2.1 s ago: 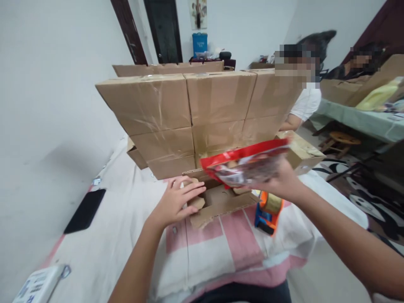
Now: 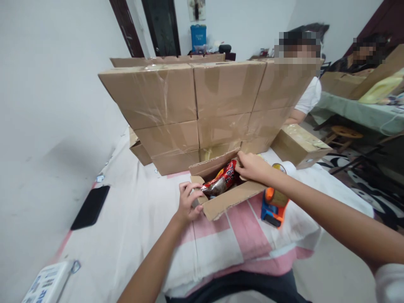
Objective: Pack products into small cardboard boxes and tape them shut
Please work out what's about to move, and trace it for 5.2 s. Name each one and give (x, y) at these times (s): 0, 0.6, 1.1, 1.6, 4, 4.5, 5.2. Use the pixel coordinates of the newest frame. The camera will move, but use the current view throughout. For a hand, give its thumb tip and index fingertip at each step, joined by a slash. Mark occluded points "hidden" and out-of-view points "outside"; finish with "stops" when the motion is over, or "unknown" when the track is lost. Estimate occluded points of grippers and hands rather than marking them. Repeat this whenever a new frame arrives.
orange and blue tape dispenser: (275, 207) (275, 207) (275, 207) (275, 207) (297, 214) (306, 225) (305, 200)
left hand: (202, 208)/(204, 197) (205, 204)/(205, 191) (201, 199)/(200, 201) (203, 202)/(193, 179) (289, 237)/(276, 242) (298, 255)/(293, 261) (261, 205)/(252, 187)
right hand: (237, 164)/(239, 161) (255, 172)/(245, 166) (255, 184)/(246, 174) (260, 185)/(250, 174) (316, 210)/(292, 210) (328, 211)/(315, 213) (318, 190)/(301, 193)

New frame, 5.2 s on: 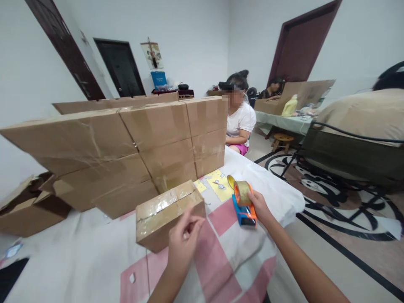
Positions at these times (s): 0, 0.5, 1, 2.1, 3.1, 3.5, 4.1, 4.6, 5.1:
small cardboard box: (169, 215) (169, 215) (169, 215) (169, 209) (169, 208) (169, 208) (169, 208) (167, 208) (159, 213)
orange and blue tape dispenser: (243, 203) (234, 196) stops
small white sticker: hidden hidden hidden hidden hidden hidden hidden (218, 174) (194, 205)
left hand: (201, 220)/(193, 205) (175, 219)/(149, 203) (146, 225)/(127, 216) (176, 221)/(175, 210) (175, 222)/(175, 211) (175, 223)/(175, 210) (175, 222)/(175, 211) (174, 222)/(175, 210) (156, 226)/(158, 219)
right hand: (248, 191)/(244, 197) (207, 207)/(206, 201) (174, 193)/(177, 197) (221, 176)/(220, 177) (219, 182)/(218, 180) (221, 183)/(218, 181) (221, 182)/(219, 184) (220, 175)/(220, 174) (195, 202)/(199, 203)

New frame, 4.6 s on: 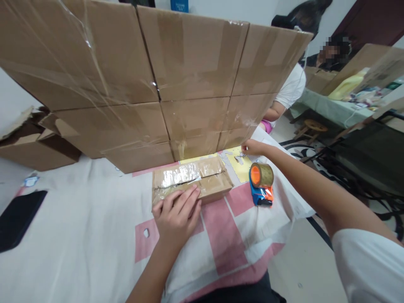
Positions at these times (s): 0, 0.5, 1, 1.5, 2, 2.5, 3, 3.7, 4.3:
small cardboard box: (191, 183) (181, 184) (186, 183) (194, 187) (196, 188) (193, 194) (167, 200) (163, 197) (358, 182)
small white sticker: (242, 152) (221, 184) (216, 188) (210, 204) (209, 205) (205, 211) hidden hidden hidden
left hand: (197, 199)/(202, 188) (176, 197)/(180, 192) (176, 200)/(178, 195) (207, 218)/(193, 200) (203, 210)/(202, 210) (200, 214)/(195, 221) (196, 217)/(184, 228) (190, 220)/(175, 220) (354, 229)/(374, 217)
right hand: (244, 154)/(244, 153) (224, 182)/(226, 183) (215, 189)/(217, 191) (211, 200)/(208, 183) (214, 196)/(209, 191) (215, 195)/(216, 199) (246, 155)/(243, 155) (192, 216)/(188, 203) (347, 215)/(343, 203)

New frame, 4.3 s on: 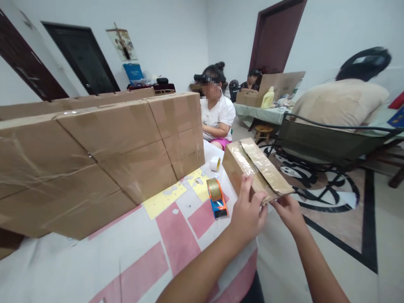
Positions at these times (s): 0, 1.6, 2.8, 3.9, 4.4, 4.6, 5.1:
small cardboard box: (256, 173) (221, 151) stops
small cardboard box: outside outside outside (11, 275) (59, 302) (87, 291) (88, 302)
purple tissue pack: hidden hidden (13, 200) outside (136, 243) (166, 241) (170, 226)
left hand: (263, 208)/(264, 195) (49, 254)/(60, 255) outside unknown
right hand: (266, 198)/(266, 190) (213, 173)/(218, 172) outside/(19, 202) outside (148, 246)/(154, 248) (184, 233)/(185, 230) (181, 239)/(180, 220)

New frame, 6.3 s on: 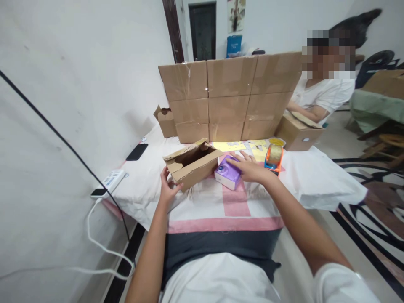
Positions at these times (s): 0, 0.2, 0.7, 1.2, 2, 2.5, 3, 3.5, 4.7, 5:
small cardboard box: (192, 165) (194, 165) (203, 168) (206, 173) (200, 174) (200, 175) (198, 172) (202, 173) (209, 173) (208, 173)
purple tissue pack: (229, 172) (228, 174) (249, 182) (212, 141) (196, 155) (199, 162) (195, 169) (204, 167) stops
left hand: (183, 183)/(167, 167) (183, 184)/(167, 167) (185, 189)/(171, 166) (188, 173)/(190, 173) (161, 163)/(168, 170) (159, 163)/(168, 171) (159, 164)/(166, 171) (158, 165)/(169, 169) (181, 162)/(186, 158) (182, 162)/(182, 156)
right hand: (245, 175)/(226, 160) (241, 180)/(221, 163) (258, 198)/(240, 165) (209, 164)/(209, 127) (197, 169)/(192, 146) (197, 174)/(194, 160) (195, 170)/(194, 173) (195, 156)/(190, 150) (235, 155)/(231, 157) (240, 171)/(237, 149)

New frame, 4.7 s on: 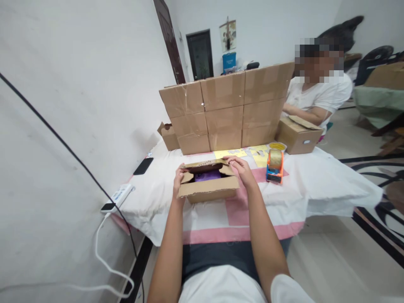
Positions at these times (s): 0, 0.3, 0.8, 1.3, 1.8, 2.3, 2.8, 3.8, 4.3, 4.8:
orange and blue tape dispenser: (275, 166) (275, 166) (275, 166) (277, 164) (272, 167) (266, 171) (265, 170) (272, 169) stops
left hand: (182, 172)/(186, 168) (182, 172)/(183, 166) (194, 176)/(192, 168) (205, 179)/(205, 171) (207, 176)/(210, 169) (268, 168)/(252, 140) (256, 168)/(250, 162) (262, 194)/(261, 201) (260, 191)/(255, 199) (260, 192)/(255, 202)
right hand: (231, 162)/(228, 164) (238, 178)/(233, 156) (224, 169)/(224, 150) (286, 158)/(290, 152) (282, 160)/(277, 166) (279, 157)/(266, 158) unknown

